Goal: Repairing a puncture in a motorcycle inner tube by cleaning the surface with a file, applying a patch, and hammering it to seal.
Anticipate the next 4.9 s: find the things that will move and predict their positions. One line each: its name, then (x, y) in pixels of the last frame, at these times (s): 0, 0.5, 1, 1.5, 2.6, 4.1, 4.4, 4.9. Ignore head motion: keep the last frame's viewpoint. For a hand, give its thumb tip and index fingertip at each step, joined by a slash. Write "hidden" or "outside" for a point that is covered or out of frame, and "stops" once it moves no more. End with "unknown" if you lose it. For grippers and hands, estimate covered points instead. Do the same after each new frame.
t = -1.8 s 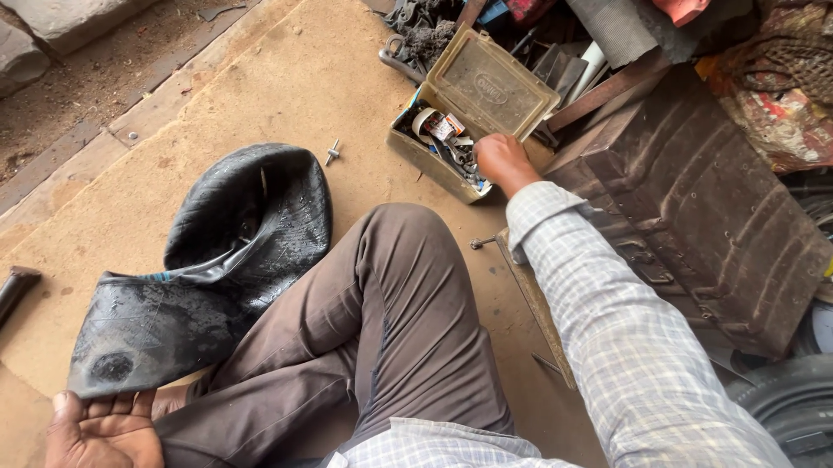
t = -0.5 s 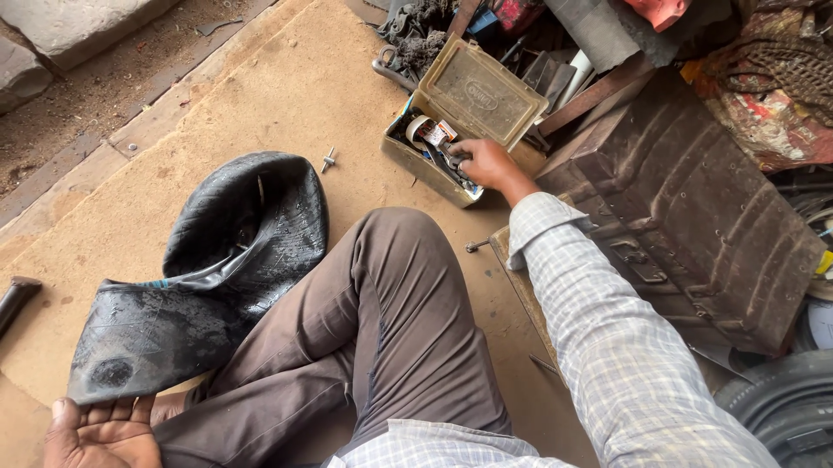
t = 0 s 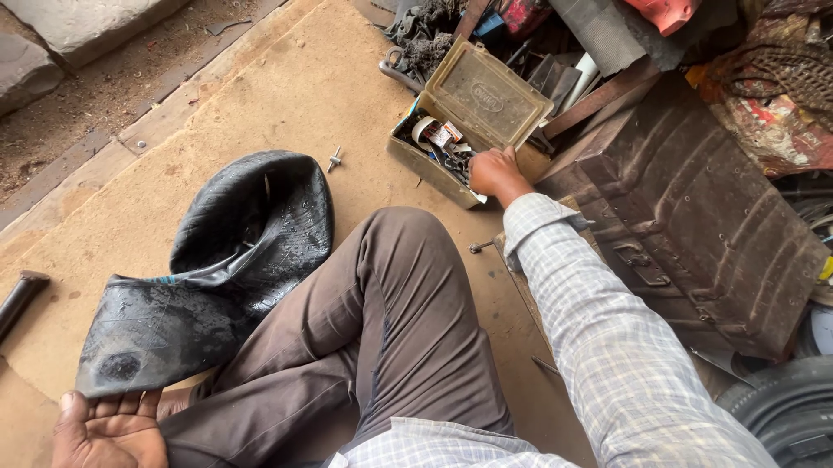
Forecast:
black rubber inner tube: (211, 277) (211, 273) (214, 275) (204, 282) (185, 298) (197, 296) stops
beige plastic box with hinged lid: (462, 130) (464, 130) (449, 150) stops
small round tube patch: hidden (514, 126) (556, 110) (291, 224) (202, 370) stops
left hand: (63, 398)/(96, 365) (64, 392)/(97, 358) (78, 390)/(103, 356) (141, 379)/(132, 368) (180, 389)/(130, 360) (182, 384)/(117, 365) (183, 380)/(113, 371) (183, 382)/(108, 373)
right hand: (478, 178)/(475, 179) (513, 137)/(509, 122) (569, 103)/(567, 96) (313, 217)/(296, 226) (206, 354)/(196, 352) (256, 286)/(256, 252) (229, 376)/(218, 302) (237, 381)/(211, 297)

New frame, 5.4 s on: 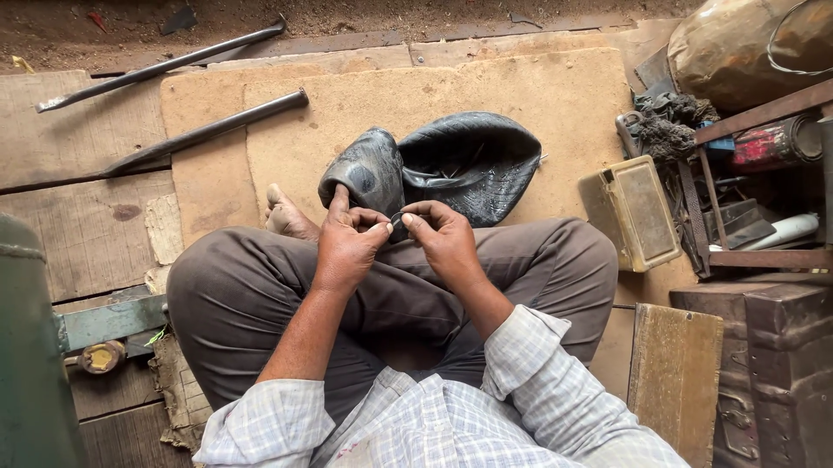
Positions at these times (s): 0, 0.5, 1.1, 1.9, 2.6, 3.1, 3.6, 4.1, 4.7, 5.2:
small round tube patch: (397, 225) (403, 221) (397, 224) (398, 225) (401, 228) (419, 215) (445, 198) (446, 198) (419, 194) (397, 191)
blue patch backing piece: hidden hidden hidden hidden hidden (381, 221) (201, 115) (168, 188) stops
blue patch backing piece: hidden hidden hidden hidden hidden (424, 222) (450, 204) (454, 201) hidden hidden
left hand: (387, 223)/(338, 186) (385, 214)/(337, 187) (388, 220)/(340, 184) (388, 220)/(339, 184) (393, 223)/(346, 184) (382, 217)/(333, 184) (233, 136)/(178, 64) (293, 163)/(299, 167) (340, 198)/(354, 191) (337, 186)/(356, 176)
right hand: (406, 219)/(403, 213) (414, 220)/(415, 204) (407, 224)/(400, 221) (410, 220)/(408, 221) (408, 220)/(406, 216) (427, 213)/(427, 209) (454, 199)/(454, 194) (456, 199)/(458, 189) (434, 198)/(428, 191) (412, 187)/(408, 180)

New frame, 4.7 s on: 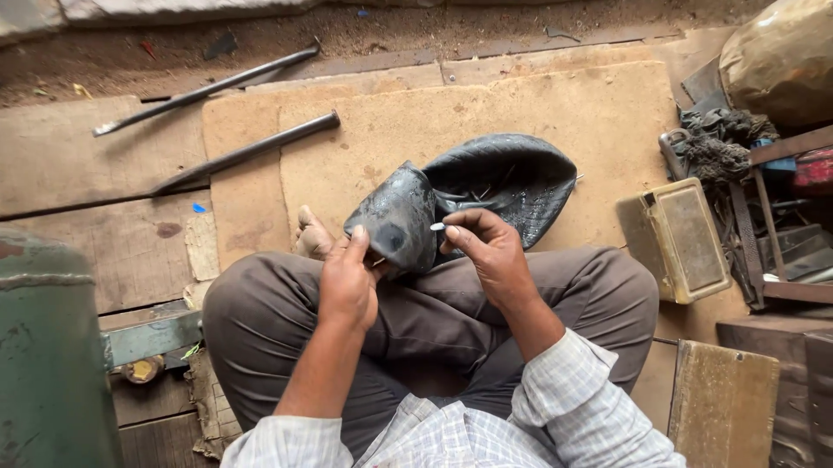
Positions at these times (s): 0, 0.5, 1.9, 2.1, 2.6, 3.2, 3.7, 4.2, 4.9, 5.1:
black rubber inner tube: (456, 195) (448, 186) (451, 172) (450, 172) (452, 173) (449, 176) (456, 191) (455, 200) (444, 198) (449, 192)
small round tube patch: (437, 226) (416, 222) (398, 224) (397, 224) (394, 221) (394, 223) (385, 232) (384, 242) (426, 219) (412, 227)
left hand: (360, 227)/(374, 219) (356, 216)/(376, 205) (363, 211)/(382, 208) (363, 210)/(382, 207) (363, 212)/(382, 211) (387, 227)/(383, 207) (385, 233)/(378, 209) (376, 235)/(377, 214) (354, 219)/(369, 211) (357, 217)/(373, 215)
right hand: (453, 231)/(448, 223) (431, 218)/(427, 211) (406, 222)/(418, 206) (406, 223)/(418, 206) (398, 239)/(408, 219) (402, 224)/(414, 205) (393, 236)/(402, 217) (392, 245)/(402, 225) (440, 223)/(457, 198) (422, 228)/(436, 204)

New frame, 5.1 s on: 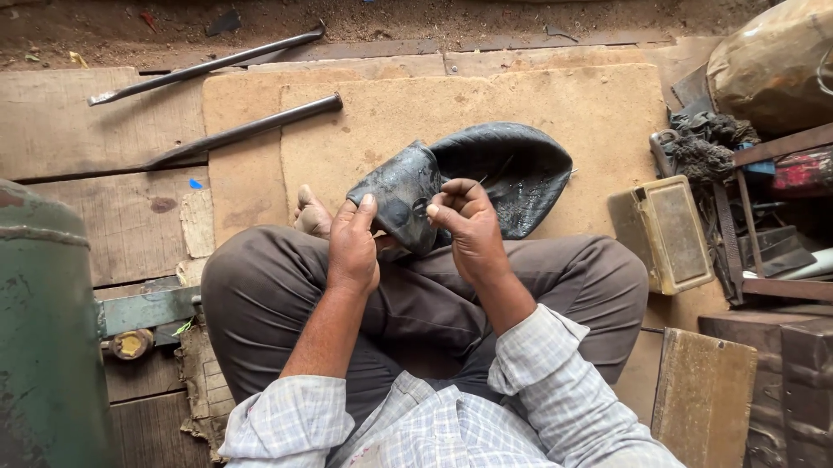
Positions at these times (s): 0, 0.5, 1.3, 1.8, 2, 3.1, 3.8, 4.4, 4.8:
black rubber inner tube: (458, 175) (460, 167) (461, 156) (461, 157) (461, 157) (461, 159) (460, 167) (468, 178) (465, 180)
small round tube patch: (422, 208) (423, 205) (412, 207) (408, 208) (406, 208) (400, 206) (399, 210) stops
left hand: (367, 197)/(382, 196) (369, 193)/(384, 184) (377, 185)/(394, 178) (379, 187)/(396, 179) (379, 187)/(395, 179) (402, 209)/(386, 182) (393, 209)/(394, 185) (403, 218)/(397, 192) (394, 207)/(398, 197)
right hand: (432, 209)/(446, 186) (435, 202)/(442, 182) (422, 208)/(430, 184) (418, 208)/(426, 184) (418, 208)/(426, 183) (409, 209)/(419, 187) stops

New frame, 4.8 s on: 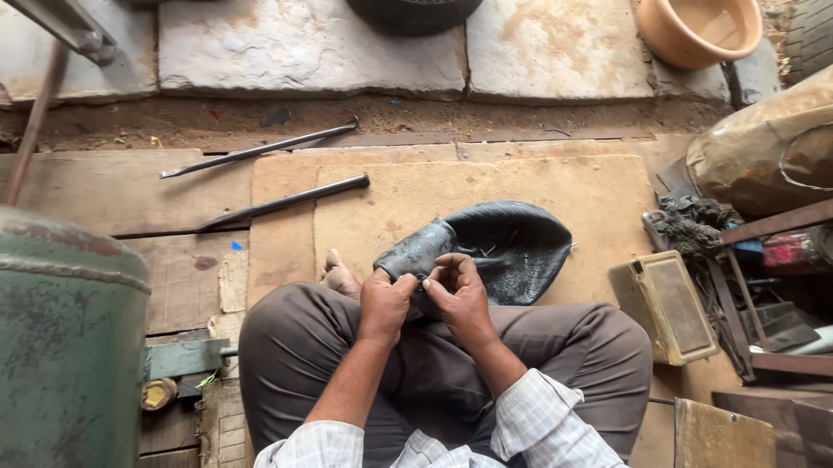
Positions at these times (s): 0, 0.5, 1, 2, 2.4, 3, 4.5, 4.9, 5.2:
black rubber inner tube: (475, 252) (470, 249) (472, 248) (478, 251) (486, 250) (628, 197) (503, 193) (493, 201) (482, 191)
small round tube patch: (419, 280) (420, 282) (420, 278) hidden hidden hidden hidden (414, 266) (421, 250)
blue patch backing piece: hidden hidden hidden (488, 279) (496, 203) stops
steel tyre lever rod: hidden hidden hidden hidden hidden hidden hidden (666, 250) (723, 243)
left hand: (412, 274)/(416, 266) (392, 257)/(412, 260) (392, 254)/(411, 259) (424, 272)/(419, 258) (423, 273)/(420, 255) (615, 140)/(611, 133) (421, 252)/(400, 262) (395, 244)/(366, 241) (408, 233)/(402, 243)
right hand: (425, 281)/(436, 262) (426, 282)/(438, 260) (428, 280)/(440, 259) (503, 270)/(498, 258) (567, 233)/(577, 221) (616, 208)/(611, 201) (709, 316)/(715, 309) (708, 325)/(715, 330) (778, 274)/(780, 280)

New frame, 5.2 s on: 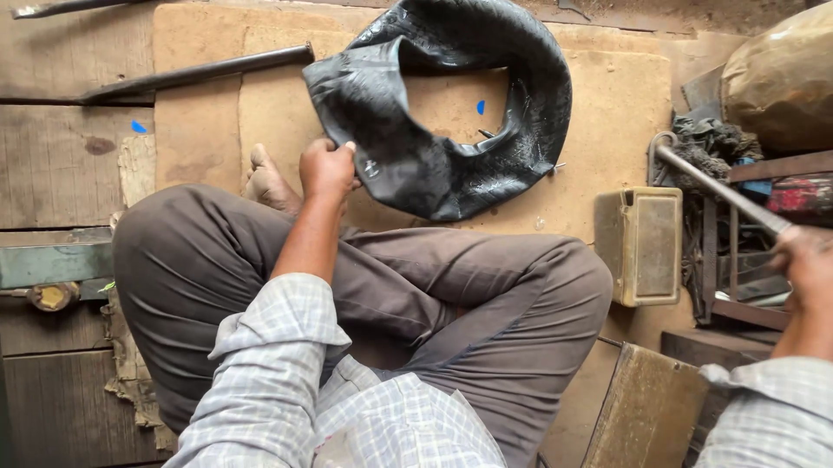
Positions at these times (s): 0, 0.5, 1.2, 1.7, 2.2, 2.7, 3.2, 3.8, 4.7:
black rubber inner tube: (440, 110) (397, 111) (376, 104) (372, 111) stops
steel tyre lever rod: (735, 199) (643, 184) (367, 138) (375, 152) (361, 165) (352, 160) (359, 168) (364, 152) (378, 159)
left hand: (353, 145)/(347, 156) (359, 139)/(348, 140) (334, 158)/(330, 152) (366, 226)/(373, 186) (364, 226)/(371, 186) (366, 242)/(371, 186) (371, 224)/(372, 186) (374, 204)/(367, 183) (383, 202)/(364, 177)

